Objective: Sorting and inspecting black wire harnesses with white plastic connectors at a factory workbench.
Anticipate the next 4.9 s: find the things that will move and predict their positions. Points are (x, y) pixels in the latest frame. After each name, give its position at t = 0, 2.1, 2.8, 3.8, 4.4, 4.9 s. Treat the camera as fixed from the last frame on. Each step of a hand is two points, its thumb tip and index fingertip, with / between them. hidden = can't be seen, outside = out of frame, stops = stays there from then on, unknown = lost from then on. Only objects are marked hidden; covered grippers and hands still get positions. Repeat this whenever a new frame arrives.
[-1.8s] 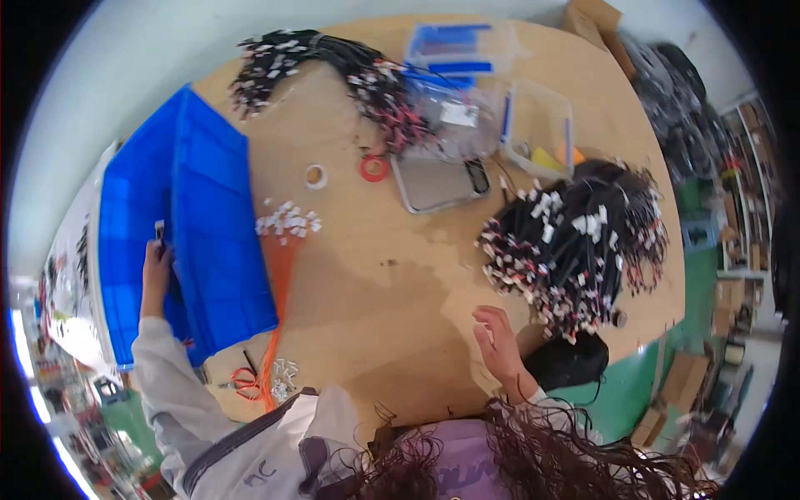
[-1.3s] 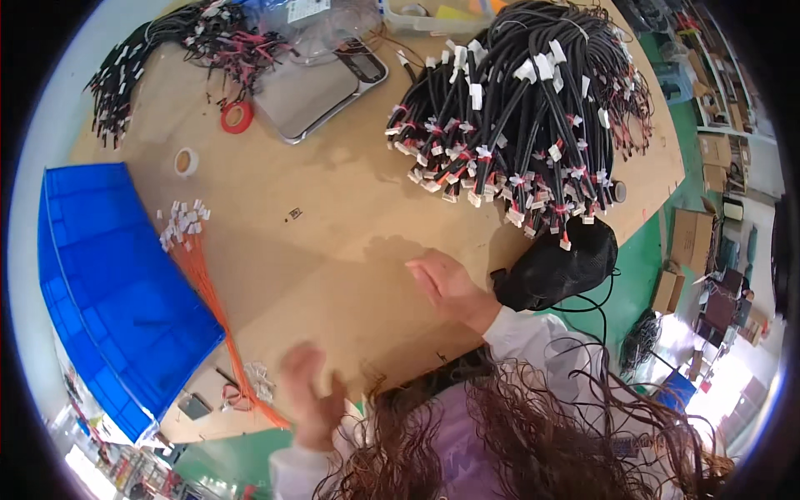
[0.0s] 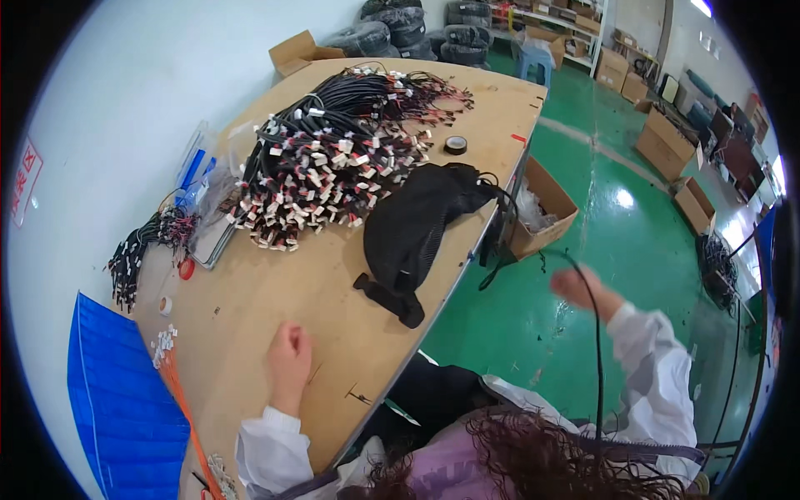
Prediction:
tied bundle of black wire harnesses with white connectors: (350, 106) outside (154, 247) (208, 355) (214, 359) (217, 368)
left hand: (318, 327)/(306, 317) (301, 295)/(241, 279) (175, 447)/(129, 441) unknown

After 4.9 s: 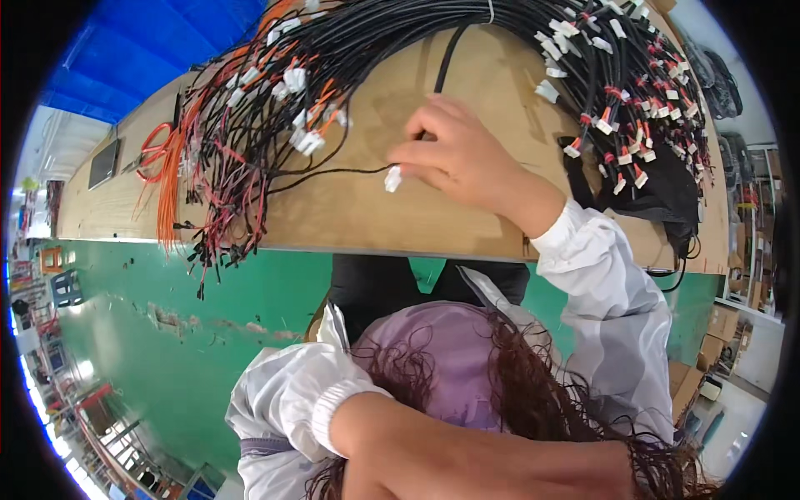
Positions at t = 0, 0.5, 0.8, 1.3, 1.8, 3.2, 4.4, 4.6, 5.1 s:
tied bundle of black wire harnesses with white connectors: (431, 18) (445, 2) outside (442, 0) outside outside outside outside (427, 2)
right hand: (403, 174)/(406, 163) (417, 187)/(422, 176) (428, 181)/(435, 166) (440, 171)/(441, 163) (437, 164)/(439, 156) (439, 154)/(443, 142) (450, 138)/(449, 131) (452, 137)/(450, 131) (429, 190)/(451, 189)

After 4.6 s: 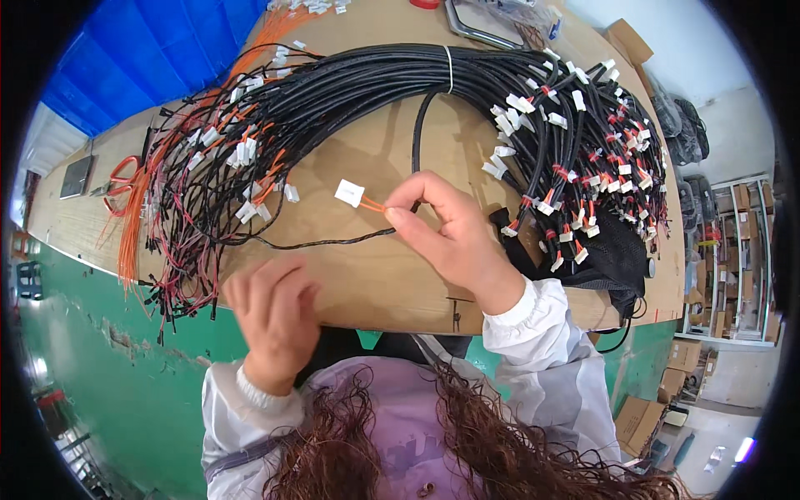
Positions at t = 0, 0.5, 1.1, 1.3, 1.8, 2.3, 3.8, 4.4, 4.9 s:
tied bundle of black wire harnesses with white connectors: (402, 71) (383, 71) (357, 79) (366, 74) (376, 74) (375, 72) (374, 74) (388, 71) (385, 70)
left hand: (305, 283)/(301, 278) (149, 337)/(129, 323) (256, 237)/(252, 220) (288, 232)/(290, 229) (350, 299)/(349, 287) (303, 230)/(307, 221) (307, 226)/(289, 198) (304, 206)/(318, 215) (309, 206)/(320, 217)
right hand: (388, 219)/(387, 211) (364, 267)/(386, 265) (317, 219)/(321, 212) (335, 231)/(339, 224) (311, 180)/(313, 162) (345, 224)/(354, 216) (314, 198)/(315, 186) (342, 207)/(344, 206) (346, 217)/(349, 213)

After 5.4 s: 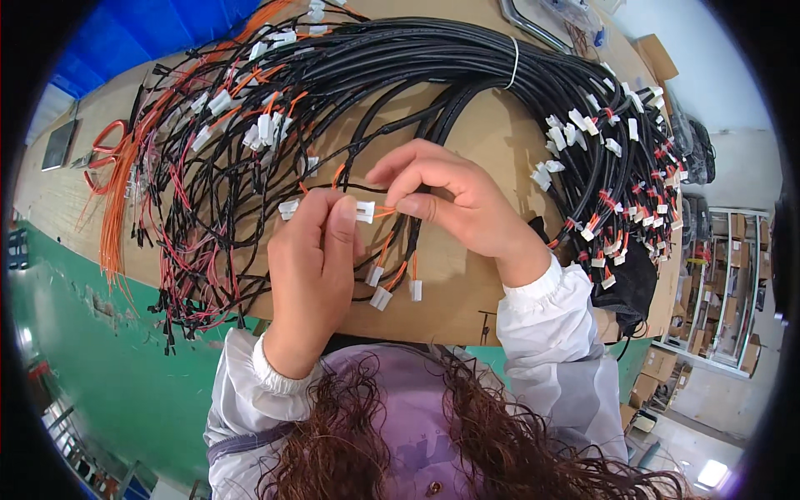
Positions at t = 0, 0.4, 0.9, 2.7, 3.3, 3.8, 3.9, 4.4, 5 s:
left hand: (346, 201)/(351, 216) (306, 244)/(292, 224) (286, 205)/(264, 186) (362, 241)/(344, 233) (316, 218)/(293, 212) (335, 254)/(364, 243) (343, 260)/(347, 243) (324, 178)/(307, 177) (372, 234)/(341, 218)
right hand: (397, 208)/(392, 214) (394, 212)/(391, 210) (387, 222)/(389, 216) (368, 195)/(351, 163) (369, 224)/(375, 210) (364, 229)/(362, 218) (368, 231)/(361, 219) (366, 191)/(355, 172) (376, 206)/(364, 193)

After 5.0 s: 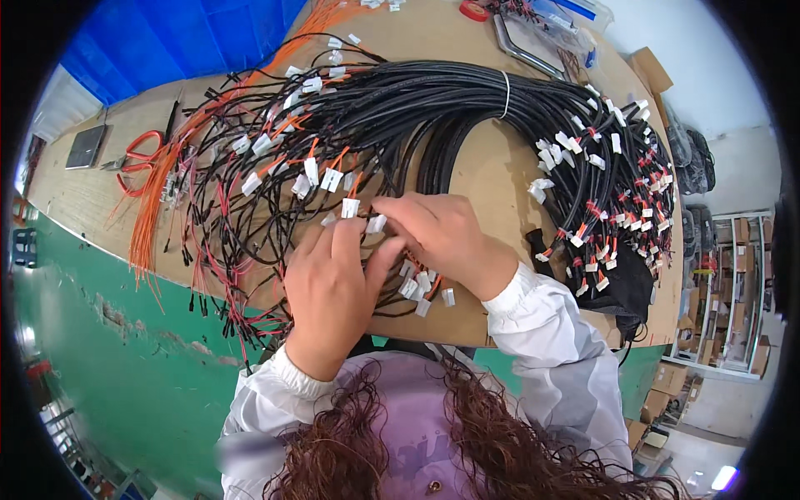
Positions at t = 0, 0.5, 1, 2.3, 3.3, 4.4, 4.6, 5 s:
left hand: (388, 243)/(363, 228) (358, 241)/(359, 223) (352, 233)/(352, 222) (360, 256)/(357, 244) (331, 243)/(314, 228) (356, 228)/(338, 219) (353, 228)/(349, 223) (345, 223)/(333, 215)
right hand: (391, 221)/(382, 208) (402, 217)/(395, 179) (393, 215)/(391, 190) (399, 229)/(392, 217) (390, 236)/(406, 231) (395, 225)/(392, 210) (393, 212)/(376, 182) (400, 229)/(398, 222)

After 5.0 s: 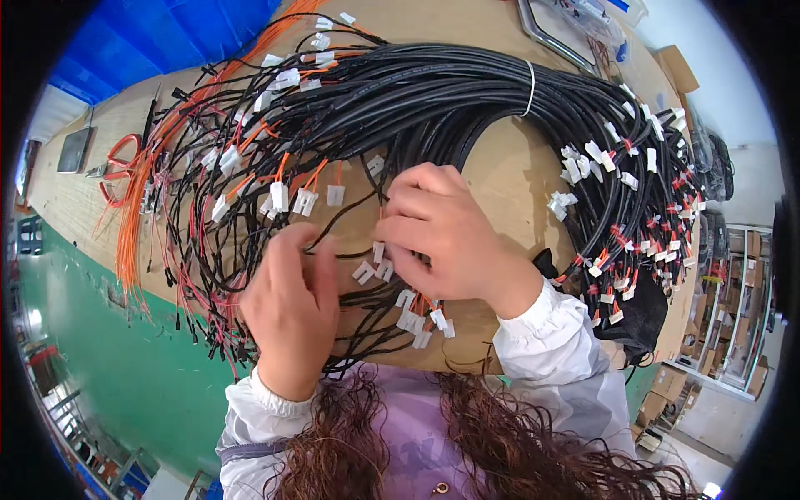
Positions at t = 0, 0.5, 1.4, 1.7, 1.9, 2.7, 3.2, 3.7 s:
left hand: (330, 241)/(316, 232) (349, 205)/(323, 192) (387, 171)/(376, 157) (371, 166)/(365, 157) (377, 167)/(375, 155) (376, 158)/(367, 152) (359, 188)/(380, 176) (408, 260)/(397, 214)
right hand: (395, 246)/(392, 239) (412, 252)/(420, 245) (414, 207)/(424, 202) (419, 205)/(426, 200) (412, 205)/(416, 200) (417, 198)/(418, 193) (425, 201)/(408, 179) (402, 206)/(379, 194)

